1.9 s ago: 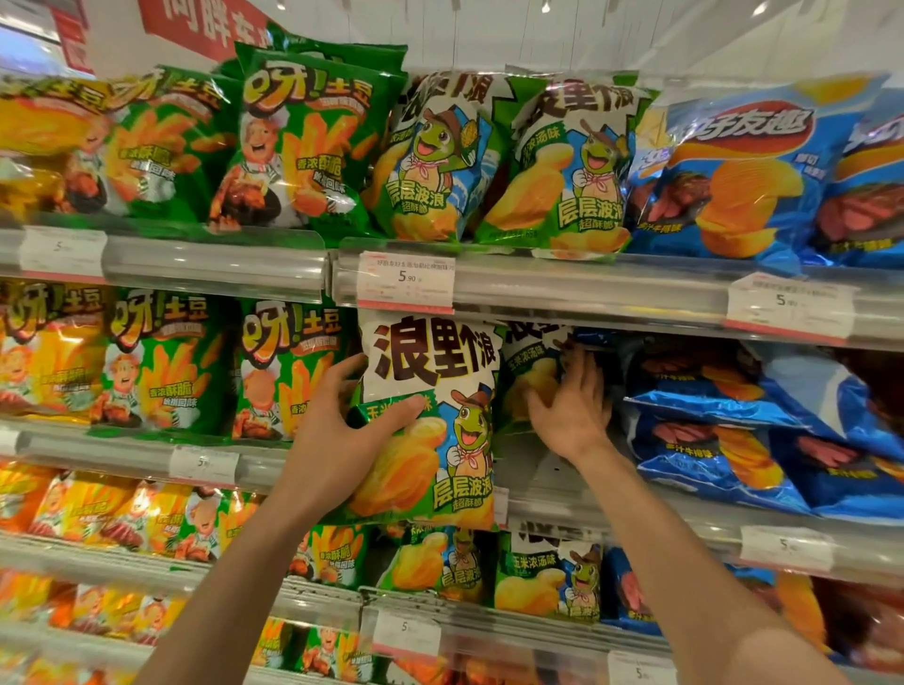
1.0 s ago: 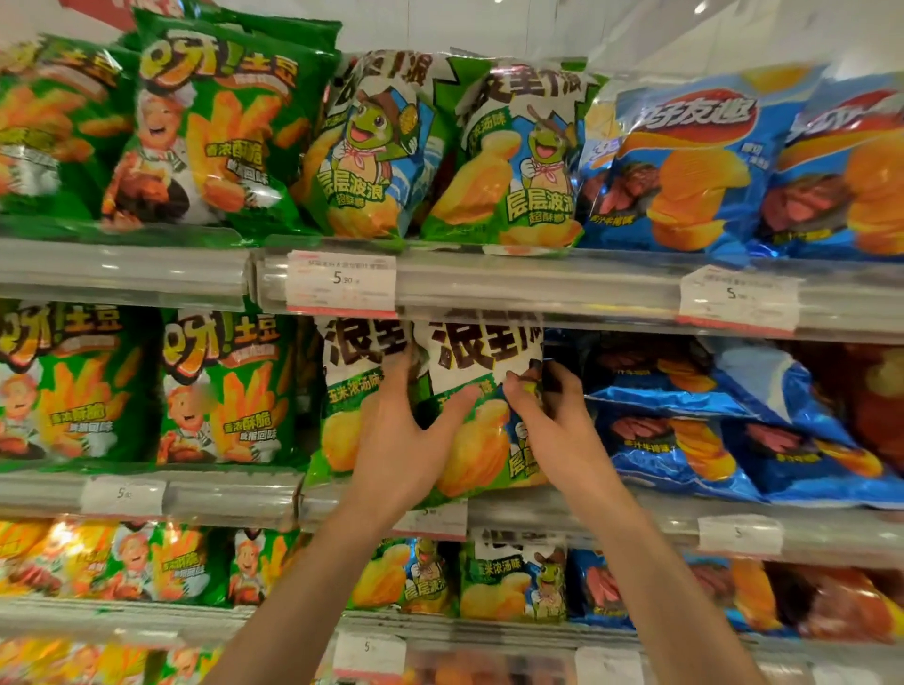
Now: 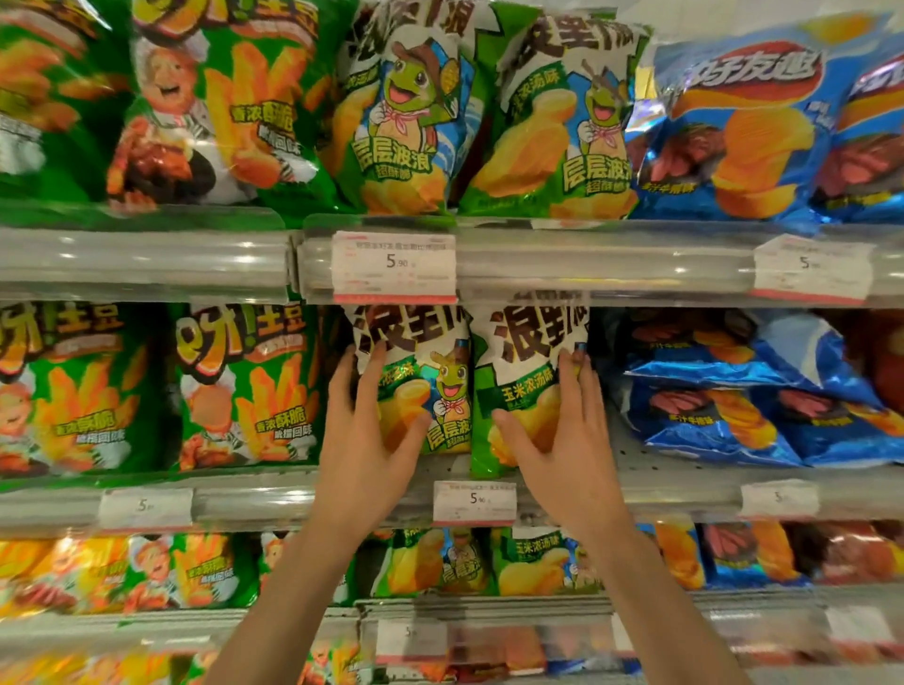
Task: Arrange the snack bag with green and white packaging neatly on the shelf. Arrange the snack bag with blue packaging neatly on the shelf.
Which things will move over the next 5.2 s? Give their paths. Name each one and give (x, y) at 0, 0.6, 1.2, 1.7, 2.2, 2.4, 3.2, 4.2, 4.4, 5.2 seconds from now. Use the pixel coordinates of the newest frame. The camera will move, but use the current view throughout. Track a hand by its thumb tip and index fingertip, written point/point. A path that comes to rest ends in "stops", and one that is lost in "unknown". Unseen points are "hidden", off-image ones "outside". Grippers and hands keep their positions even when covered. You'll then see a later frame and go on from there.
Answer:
blue snack bag: (699, 349) (699, 349) (698, 349) (687, 353) (676, 375) (691, 374) (701, 385) (605, 409) (598, 409) (662, 386)
blue snack bag: (706, 421) (706, 421) (706, 421) (706, 421) (706, 421) (706, 421) hidden (683, 406) (673, 396) (745, 346)
blue snack bag: (808, 353) (808, 353) (819, 348) (785, 346) (823, 346) (822, 348) (837, 362) (850, 359) stops
left hand: (426, 414)/(382, 344) (512, 453)/(505, 424) (686, 364)/(642, 332) (681, 360)/(636, 342) (683, 409)/(601, 350) (700, 359)/(633, 337) (704, 384)/(665, 334) (613, 415)/(543, 338) (605, 414)/(538, 340) (662, 373)/(612, 327)
right hand: (503, 411)/(571, 347) (710, 448)/(693, 421) (853, 370)/(865, 343) (816, 339)/(831, 334) (784, 344)/(790, 343) (766, 350)/(765, 339) (797, 355)/(785, 318) (668, 392)/(708, 367) (665, 393)/(697, 341) (724, 362)/(701, 351)

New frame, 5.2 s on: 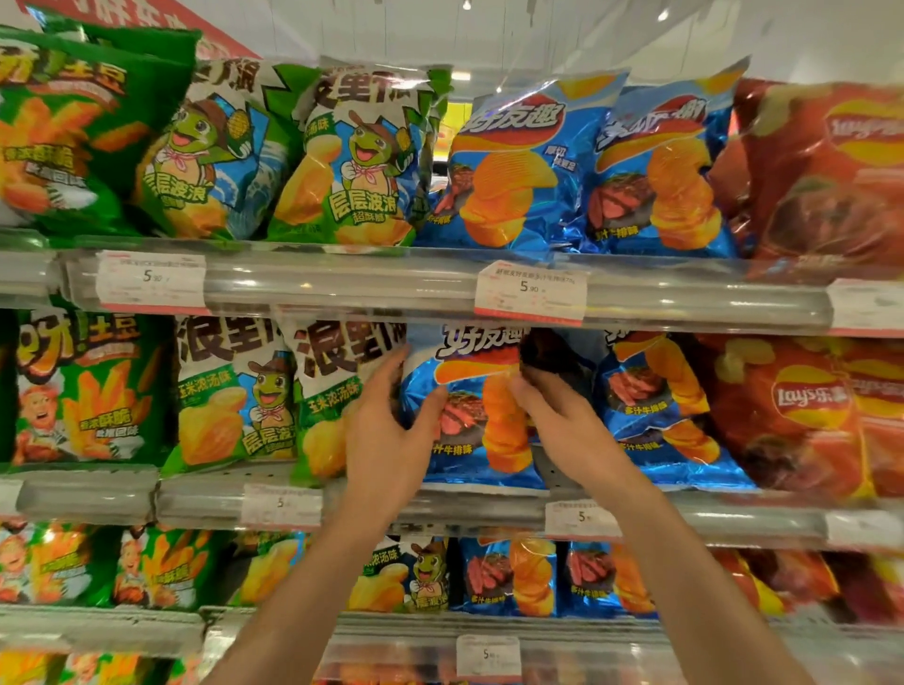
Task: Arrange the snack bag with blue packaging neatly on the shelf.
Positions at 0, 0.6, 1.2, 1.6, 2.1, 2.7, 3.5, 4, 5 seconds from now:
blue snack bag: (473, 404) (483, 407) (493, 406) stops
blue snack bag: (650, 384) (650, 384) (650, 384) (661, 384) (661, 401) (567, 411) (541, 415) (623, 409) (623, 412)
blue snack bag: (678, 458) (678, 458) (678, 458) (678, 458) (678, 458) (652, 426) (620, 391) hidden hidden
left hand: (439, 388)/(406, 345) (456, 419)/(447, 372) (598, 404)/(581, 379) (644, 357)/(596, 328) (662, 376)/(603, 334) (573, 360)/(495, 326) (544, 374)/(470, 343) (630, 399)/(559, 355) (608, 352)/(556, 358)
right hand: (512, 381)/(507, 371) (513, 410)/(519, 393) (687, 413)/(688, 399) (691, 408)/(701, 382) (692, 386)/(688, 387) (630, 395)/(667, 394) (628, 366)/(640, 360) (667, 398)/(671, 384) (659, 356)/(648, 373)

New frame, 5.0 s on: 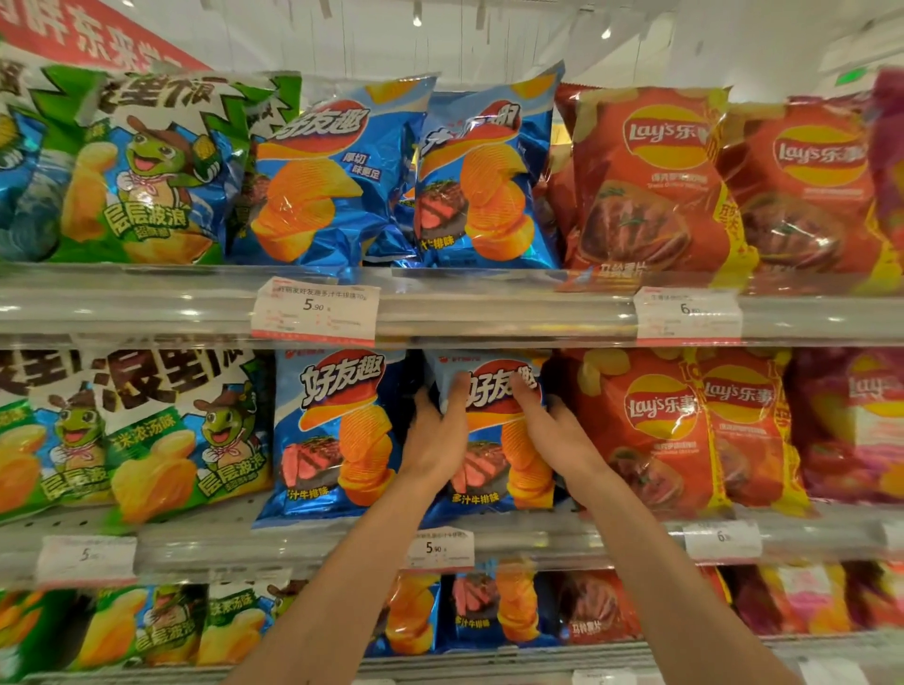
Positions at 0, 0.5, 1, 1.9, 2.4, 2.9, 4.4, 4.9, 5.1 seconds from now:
blue snack bag: (336, 435) (336, 435) (336, 435) (336, 435) (338, 427) (356, 431) (361, 429) (334, 430) (334, 430)
left hand: (463, 369)/(430, 375) (460, 377)/(444, 371) (492, 421)/(468, 369) (247, 481)/(248, 458) (318, 431)/(271, 389) (328, 393)/(310, 377) (395, 432)/(375, 371) (284, 464)/(294, 421) (174, 518)/(183, 483)
right hand: (516, 371)/(526, 387) (524, 380)/(539, 388) (521, 432)/(546, 376) (503, 506)/(505, 490) (348, 401)/(402, 386) (372, 377)/(404, 383) (467, 418)/(514, 375) (415, 465)/(437, 441) (334, 542)/(343, 529)

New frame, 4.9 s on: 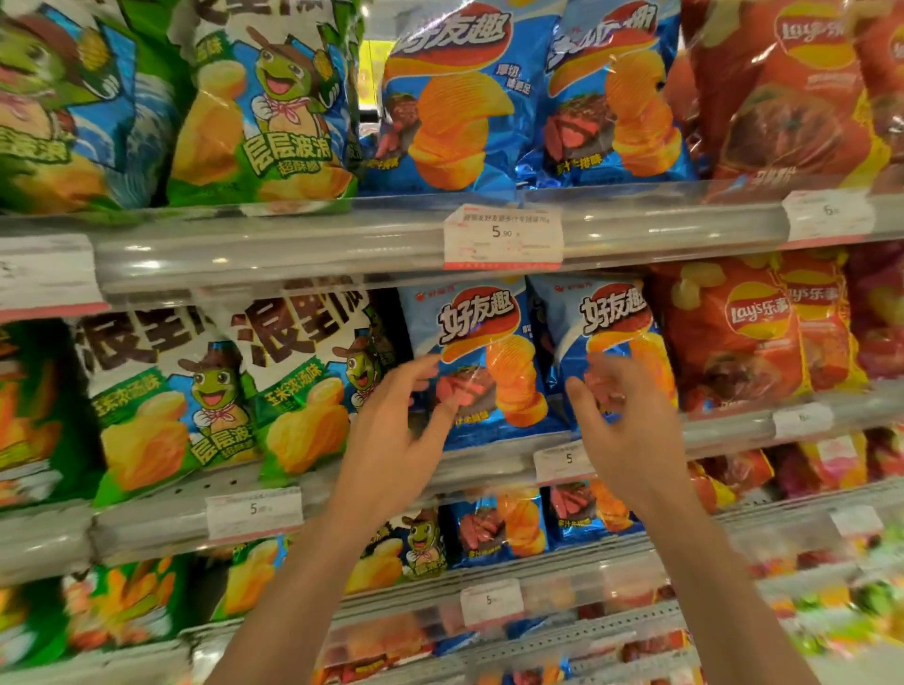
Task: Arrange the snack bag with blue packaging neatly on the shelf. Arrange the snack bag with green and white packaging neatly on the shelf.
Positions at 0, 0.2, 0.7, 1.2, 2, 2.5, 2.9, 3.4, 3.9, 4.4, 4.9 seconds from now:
green and white snack bag: (308, 381) (308, 381) (308, 381) (327, 375) (346, 377) (332, 376) (340, 373) (343, 369) (328, 379) stops
left hand: (457, 395)/(442, 356) (362, 457)/(360, 425) (260, 451)/(240, 424) (313, 366)/(254, 336) (301, 306)/(267, 309) (312, 344)/(277, 293) (322, 341)/(283, 293) (333, 376)/(291, 306) (171, 470)/(174, 433) outside (112, 380)/(60, 338)
right hand: (572, 382)/(582, 359) (516, 457)/(514, 447) (457, 456)/(450, 446) (350, 330)/(356, 328) (355, 310)/(386, 321) (357, 353)/(380, 293) (358, 364)/(389, 306) (380, 408)/(391, 362) (363, 482)/(368, 463) (249, 565)/(239, 558) (175, 361)/(235, 325)

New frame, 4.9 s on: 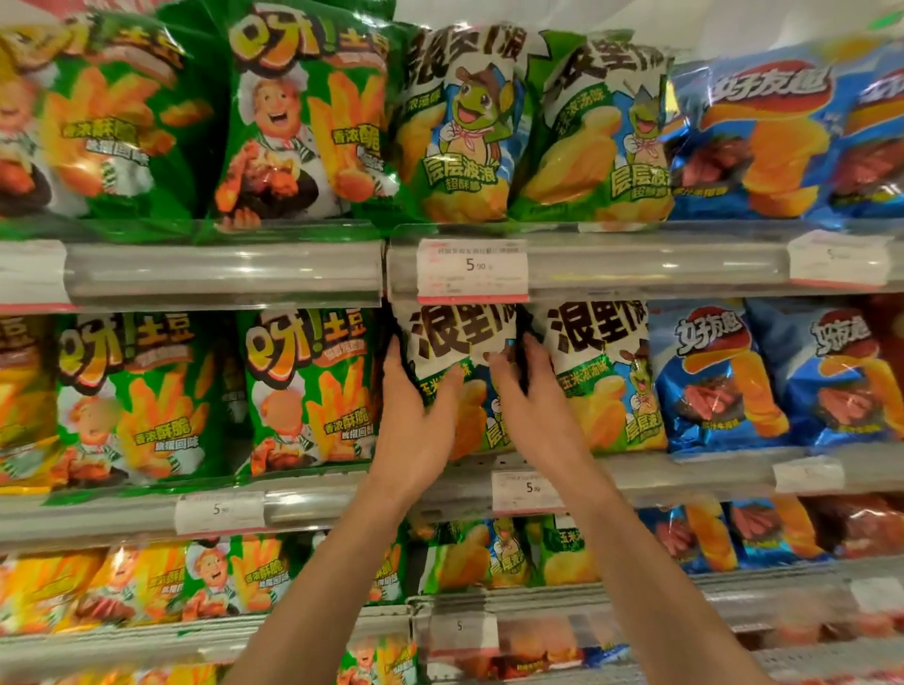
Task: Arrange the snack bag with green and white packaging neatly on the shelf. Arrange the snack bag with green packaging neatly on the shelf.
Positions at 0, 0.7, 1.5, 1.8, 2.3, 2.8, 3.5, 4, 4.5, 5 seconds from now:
green snack bag with chef: (311, 391) (311, 391) (311, 391) (311, 391) (311, 391) (311, 391) (319, 385) (330, 389) (319, 389) (321, 391)
left hand: (457, 363)/(394, 325) (447, 342)/(407, 325) (485, 360)/(442, 299) (497, 359)/(454, 301) (474, 383)/(429, 318) (317, 486)/(319, 466) (289, 367)/(244, 350) (289, 355)/(263, 353) (336, 378)/(312, 311) (338, 377)/(311, 309)
right hand: (493, 351)/(514, 325) (486, 331)/(508, 340) (562, 369)/(599, 318) (557, 362)/(594, 312) (575, 383)/(595, 344) (500, 517)/(493, 511) (321, 353)/(380, 335) (337, 345)/(376, 340) (418, 373)/(463, 326) (420, 372)/(475, 321)

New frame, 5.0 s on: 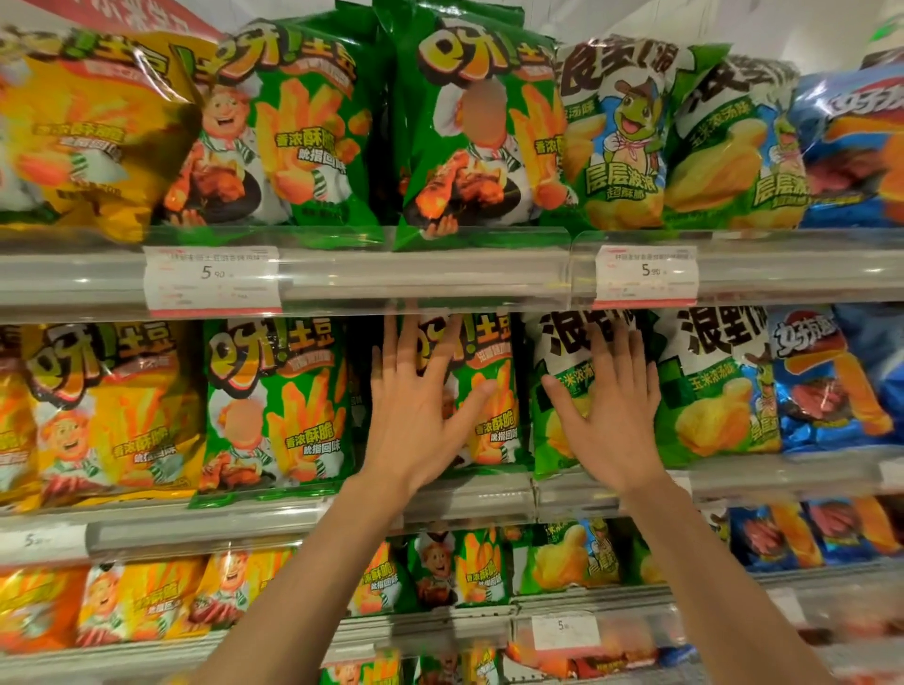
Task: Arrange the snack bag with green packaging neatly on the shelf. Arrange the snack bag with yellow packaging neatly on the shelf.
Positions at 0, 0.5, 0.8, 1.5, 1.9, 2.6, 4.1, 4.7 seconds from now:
green snack bag with chef: (275, 405) (275, 405) (275, 405) (286, 401) (300, 400) (305, 401) (279, 404) (279, 404)
yellow snack bag with chef: (116, 410) (116, 410) (116, 410) (116, 410) (116, 410) (116, 410) (146, 408) (185, 409)
left hand: (488, 379)/(455, 312) (291, 482)/(292, 454) (195, 525)/(196, 498) (253, 362)/(216, 344) (267, 354)/(235, 339) (259, 356)/(247, 313) (40, 442)/(35, 383) (93, 365)/(89, 352)
right hand: (552, 373)/(598, 324) (490, 519)/(497, 497) (445, 562)/(447, 535) (279, 376)/(356, 346) (308, 368)/(355, 374) (330, 379)/(335, 375) (128, 401)/(216, 361) (163, 362)/(249, 364)

